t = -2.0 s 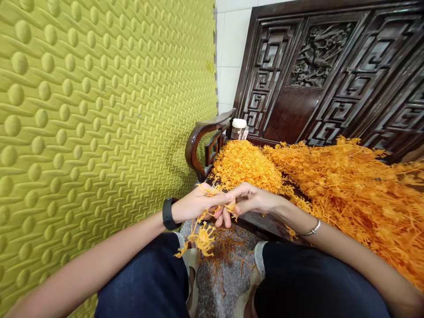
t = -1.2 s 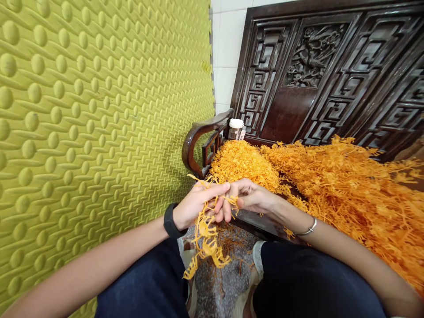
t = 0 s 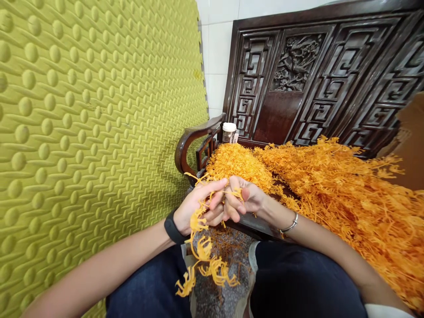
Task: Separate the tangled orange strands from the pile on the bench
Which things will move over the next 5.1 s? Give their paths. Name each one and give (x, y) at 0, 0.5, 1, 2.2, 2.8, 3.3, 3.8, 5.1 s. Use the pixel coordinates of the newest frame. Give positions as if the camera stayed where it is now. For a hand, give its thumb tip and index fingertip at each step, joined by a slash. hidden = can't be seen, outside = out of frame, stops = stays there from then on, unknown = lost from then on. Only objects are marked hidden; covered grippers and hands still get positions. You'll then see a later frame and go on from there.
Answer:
tangled orange strand bunch: (201, 240) (194, 248) (196, 239) (189, 218) (198, 203) (193, 212) (186, 224) (214, 206)
left hand: (224, 180)/(211, 208) (225, 183)/(205, 216) (220, 172)/(203, 206) (206, 188)/(210, 199) (193, 176)/(211, 172) (206, 197)/(210, 199) (214, 204)/(212, 214) (219, 177)/(234, 174)
right hand: (247, 192)/(242, 200) (258, 191)/(247, 201) (264, 190)/(250, 199) (250, 152)/(255, 147) (198, 210)/(204, 200) (202, 208)/(204, 206) (215, 208)/(219, 206) (242, 160)/(241, 153)

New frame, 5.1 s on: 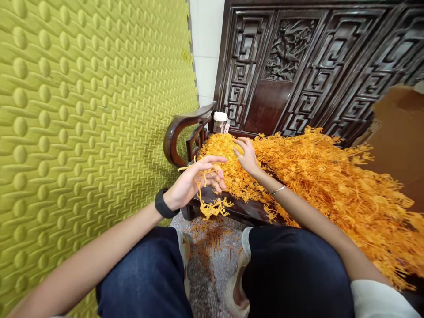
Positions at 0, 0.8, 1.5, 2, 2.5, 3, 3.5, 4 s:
tangled orange strand bunch: (207, 194) (198, 191) (204, 188) (196, 184) (194, 194) (199, 202) (202, 216) (202, 217)
left hand: (212, 165)/(227, 162) (184, 152)/(206, 143) (208, 204)/(206, 168) (206, 197)/(205, 176) (205, 193)/(207, 196) (200, 212)/(203, 221) (202, 228)/(201, 243) (201, 230)/(196, 242)
right hand: (234, 150)/(233, 143) (205, 187)/(196, 181) (197, 195)/(204, 183) (200, 194)/(207, 193) (208, 184)/(212, 188) (213, 196)/(224, 198) (216, 205)/(219, 205) (218, 207)/(221, 205)

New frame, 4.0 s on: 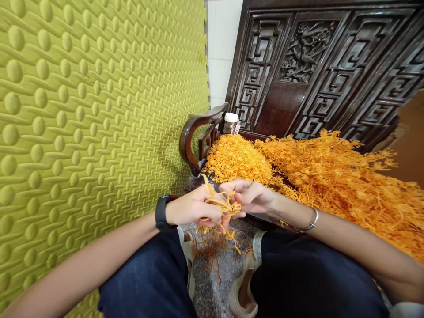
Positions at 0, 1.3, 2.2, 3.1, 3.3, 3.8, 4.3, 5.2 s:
tangled orange strand bunch: (221, 208) (209, 187) (211, 179) (209, 182) (217, 186) (229, 211) (238, 223) (242, 226)
left hand: (220, 221)/(216, 231) (226, 191)/(233, 202) (203, 152)/(225, 156) (226, 193)/(228, 165) (231, 205)/(231, 186) (247, 222)/(254, 229) (257, 242)/(270, 246) (250, 262)/(278, 223)
right hand: (238, 200)/(238, 199) (259, 153)/(257, 163) (255, 136)/(253, 129) (220, 194)/(216, 188) (224, 189)/(227, 189) (247, 214)/(247, 224) (265, 223)/(260, 228) (270, 223)/(258, 233)

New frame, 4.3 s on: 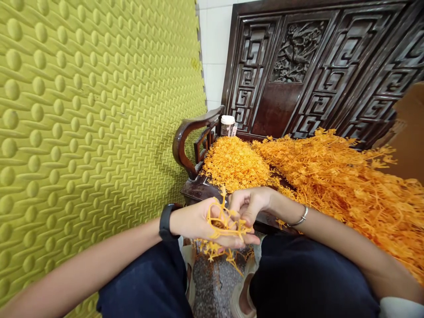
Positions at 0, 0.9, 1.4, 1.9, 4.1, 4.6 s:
tangled orange strand bunch: (223, 227) (225, 230) (217, 223) (210, 222) (222, 241) (195, 186)
left hand: (240, 247)/(254, 250) (229, 267)/(256, 227) (223, 248)/(250, 220) (238, 241)/(216, 245) (242, 192)/(244, 193) (206, 181)/(217, 183)
right hand: (248, 227)/(247, 232) (253, 227)/(244, 237) (244, 212)/(229, 221) unknown

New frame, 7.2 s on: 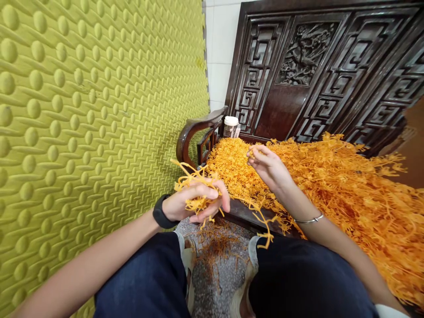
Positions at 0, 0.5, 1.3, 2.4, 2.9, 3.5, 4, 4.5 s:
tangled orange strand bunch: (202, 190) (195, 173) (197, 171) (206, 180) (207, 184) (199, 184) (206, 206) (196, 273)
left hand: (219, 194)/(226, 210) (200, 172)/(227, 167) (203, 175)/(218, 160) (221, 183)/(217, 182) (222, 186)/(216, 183) (219, 183)/(212, 183) (216, 214)/(224, 211) (213, 287)/(234, 297)
right hand: (254, 152)/(251, 152) (246, 160)/(252, 145) (213, 187)/(210, 179) (220, 192)/(215, 179) (225, 185)/(223, 183) (222, 184)/(219, 175) (224, 203)/(226, 207) (240, 279)/(244, 275)

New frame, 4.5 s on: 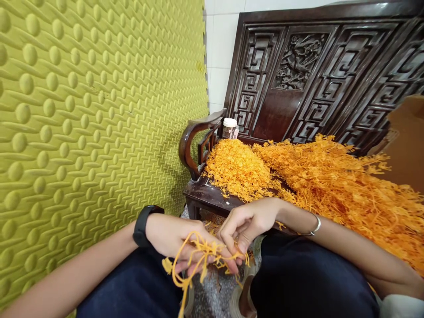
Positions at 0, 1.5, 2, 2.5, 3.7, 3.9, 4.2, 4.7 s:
tangled orange strand bunch: (202, 256) (222, 231) (219, 222) hidden (222, 162) (223, 166) (220, 166) (230, 162)
right hand: (242, 257)/(245, 258) (270, 223)/(275, 238) (270, 226)/(259, 238) (264, 169)/(256, 175) (230, 164)/(227, 155) (224, 166)/(222, 161) (230, 157)/(230, 159) (236, 150)/(238, 153)

